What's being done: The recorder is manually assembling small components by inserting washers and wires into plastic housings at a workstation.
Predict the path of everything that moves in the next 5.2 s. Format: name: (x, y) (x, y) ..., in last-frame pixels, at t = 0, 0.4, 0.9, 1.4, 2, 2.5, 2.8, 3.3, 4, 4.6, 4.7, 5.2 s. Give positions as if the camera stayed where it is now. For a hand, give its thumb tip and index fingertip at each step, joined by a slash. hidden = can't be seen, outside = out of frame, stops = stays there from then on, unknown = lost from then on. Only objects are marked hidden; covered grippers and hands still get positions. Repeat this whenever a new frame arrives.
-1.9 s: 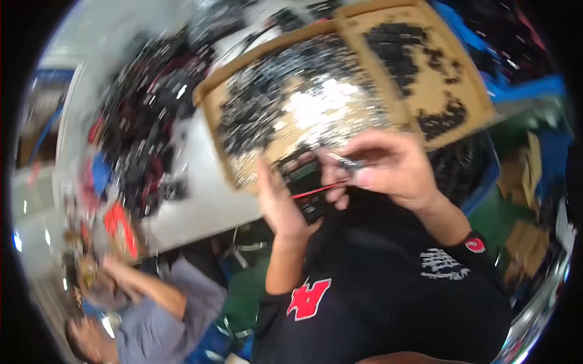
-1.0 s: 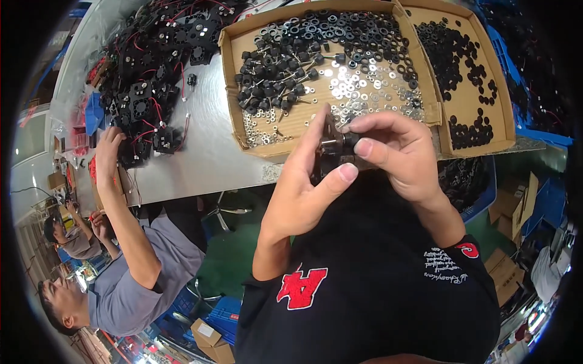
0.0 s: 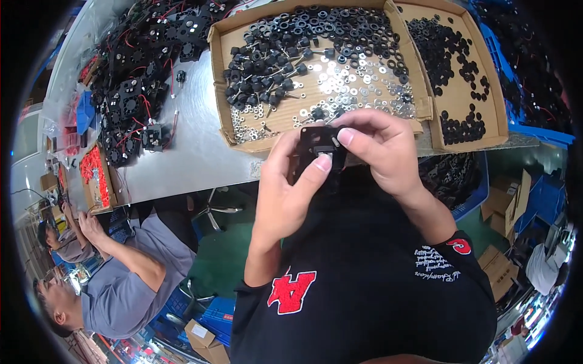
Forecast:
black plastic fan housing with red wire: (321, 155) (315, 154) (291, 161) (302, 155) (319, 149) (325, 165) (322, 160) (314, 162) (323, 155) (326, 157) (327, 157) (299, 170)
black knob screw: (335, 142) (324, 140) (293, 145) (307, 138) hidden hidden hidden (326, 145) (338, 139) (324, 145) (322, 145) (310, 150)
silver flat washer: hidden hidden hidden hidden hidden hidden hidden hidden (351, 131) (346, 138) (343, 140) (310, 150)
left hand: (334, 163)/(320, 125) (323, 152)/(321, 129) (292, 159)/(297, 133) (308, 150)/(316, 134) (335, 146)/(329, 131) (340, 161)/(339, 145) (342, 167)/(337, 143) (329, 163)/(320, 139) (338, 157)/(329, 133) (345, 158)/(343, 137) (342, 155)/(338, 136) (304, 169)/(303, 144)
right hand: (347, 133)/(336, 121) (334, 134)/(333, 130) (363, 65)/(368, 55) (368, 62)/(376, 55) (345, 141)/(343, 128) (352, 155)/(337, 146) (351, 150)/(342, 135) (386, 78)/(392, 75) (363, 143)/(362, 130) (356, 152)/(353, 139) (356, 153)/(354, 139) (364, 78)/(367, 70)

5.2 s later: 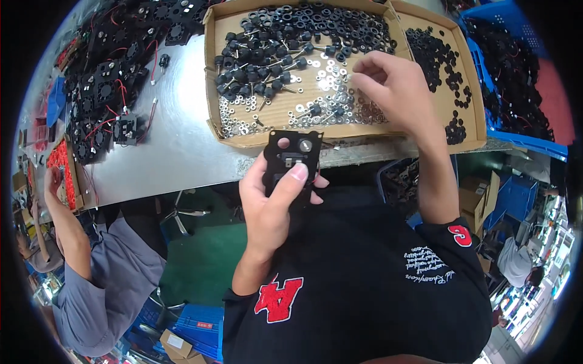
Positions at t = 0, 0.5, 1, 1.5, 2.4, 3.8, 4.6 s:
black plastic fan housing with red wire: (292, 166) (290, 158) (319, 147) (330, 149) (329, 154) (322, 141) (312, 142)
black knob screw: (305, 146) (305, 137) (339, 133) hidden hidden hidden hidden
silver flat washer: (305, 146) (305, 137) (337, 133) (348, 134) hidden hidden hidden
left hand: (301, 164)/(295, 139) (300, 157)/(297, 134) (336, 148)/(327, 127) (349, 152)/(338, 132) (341, 158)/(322, 127) (330, 153)/(310, 117) (320, 159)/(289, 123)
right hand: (360, 77)/(363, 71) (355, 80)/(362, 76) (369, 147)/(364, 131) (364, 142)/(361, 128) (353, 138)/(358, 134) (349, 136)/(357, 107) (333, 141)/(336, 122)

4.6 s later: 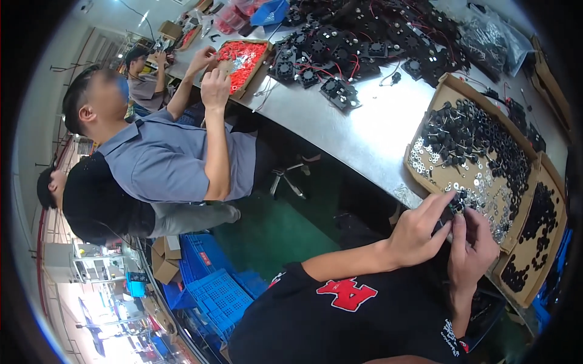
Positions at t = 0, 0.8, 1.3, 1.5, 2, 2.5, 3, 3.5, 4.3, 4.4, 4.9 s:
black plastic fan housing with red wire: (453, 209) (458, 210) (432, 199) (434, 202) (434, 207) (432, 209) (431, 209) (430, 205) (433, 197) (434, 199) (439, 210)
black knob screw: hidden hidden (440, 185) (451, 195) (451, 196) (451, 199) (449, 199) (446, 194) (444, 187) (451, 192) (455, 203)
left hand: (447, 224)/(452, 187) (452, 222)/(456, 187) (428, 186)/(442, 188) (421, 180)/(445, 198) (421, 182)/(441, 201) (421, 184)/(446, 204) (419, 186)/(444, 207) (418, 184)/(441, 202) (418, 176)/(448, 188) (419, 179)/(443, 190) (423, 191)/(444, 212)
right hand: (464, 218)/(473, 208) (467, 213)/(473, 207) (465, 213)/(469, 194) (459, 212)/(464, 189) (457, 209)/(458, 193) (456, 213)/(458, 196) (454, 212)/(454, 196) (452, 207)/(453, 192) (463, 207)/(469, 188) (456, 205)/(463, 185) (457, 213)/(462, 198)

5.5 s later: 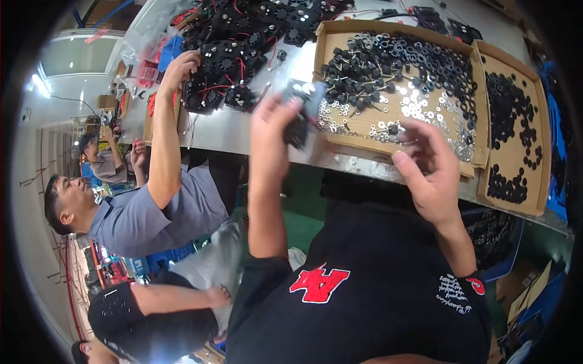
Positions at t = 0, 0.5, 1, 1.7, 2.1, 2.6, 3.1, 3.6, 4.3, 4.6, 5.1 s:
black plastic fan housing with red wire: (302, 113) (254, 45) stops
black plastic fan housing with red wire: hidden hidden hidden (511, 153) (457, 141) (425, 161) (414, 193) (404, 163) (407, 173) (413, 167) (375, 174)
left hand: (297, 101)/(304, 93) (259, 81)/(253, 76) (293, 131)/(282, 121) (442, 205)/(440, 147) (409, 123)/(414, 107) (429, 197)/(440, 136) (418, 210)/(427, 142) (421, 175)/(431, 157) (428, 189)/(416, 140) (418, 173)/(419, 133) (395, 187)/(391, 151)
right hand: (401, 156)/(404, 123) (515, 151)/(516, 146) (563, 159)/(569, 167) (539, 183)/(512, 100) (488, 128)/(452, 123) (432, 145)/(426, 145) (496, 137)/(495, 130) (512, 146)/(514, 140) (511, 157)/(514, 154) (511, 161)/(513, 152) (515, 132)/(520, 127)

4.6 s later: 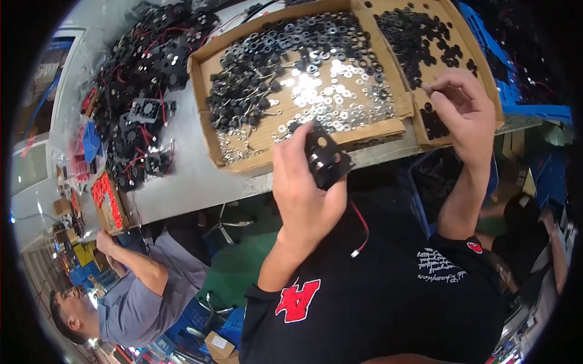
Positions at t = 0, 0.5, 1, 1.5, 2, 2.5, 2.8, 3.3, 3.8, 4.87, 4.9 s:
black plastic fan housing with red wire: (325, 157) (295, 181) (282, 193) (302, 164) (328, 165) (308, 144) (306, 156) (314, 170) (309, 138) (362, 160) (361, 161)
black knob screw: hidden hidden hidden (339, 151) (358, 166) (348, 149) (342, 140) hidden hidden hidden hidden
left hand: (336, 159)/(313, 122) (320, 184)/(300, 151) (310, 203)/(296, 174) (333, 159)/(328, 141) (355, 172)/(354, 147) (343, 142)/(339, 137) (341, 155)/(339, 146) (349, 166)/(347, 156) (340, 141)/(344, 132) (380, 151)/(392, 141) (379, 150)/(391, 140)
right hand: (437, 92)/(435, 82) (429, 60)/(432, 52) (299, 70)/(304, 63) (351, 161)/(347, 146) (422, 73)/(421, 69) (375, 140)/(362, 125) (371, 151)/(363, 134) (374, 179)/(369, 157) (365, 166)/(358, 147) (422, 146)/(419, 125) (421, 147)/(418, 126)

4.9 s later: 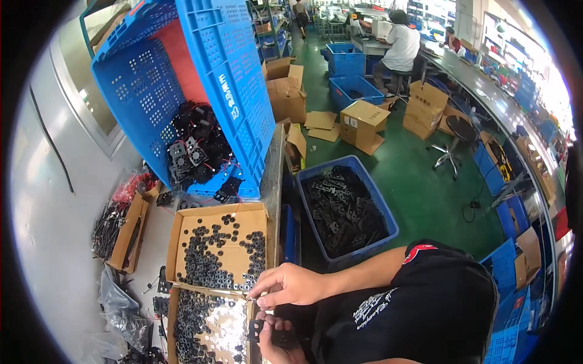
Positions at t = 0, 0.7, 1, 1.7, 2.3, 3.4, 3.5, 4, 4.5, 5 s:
black plastic fan housing with red wire: (271, 334) (267, 348) (271, 351) (284, 333) (276, 353) outside outside outside outside outside
black knob screw: hidden hidden hidden (298, 312) (287, 332) (264, 356) (264, 355) outside stops
left hand: (266, 322)/(265, 309) (274, 334)/(265, 330) (281, 337)/(270, 332) (295, 316)/(284, 312) (282, 336)/(271, 333) outside/(263, 354) outside/(266, 353) outside/(278, 360) outside/(265, 361) outside
right hand: (264, 300)/(255, 294) (290, 339)/(281, 333) (294, 342)/(283, 338) (307, 314)/(299, 310) (297, 334)/(285, 328) (272, 354)/(259, 352) (272, 353)/(259, 351) (273, 361)/(264, 360) outside/(266, 363) (271, 360)/(264, 362)

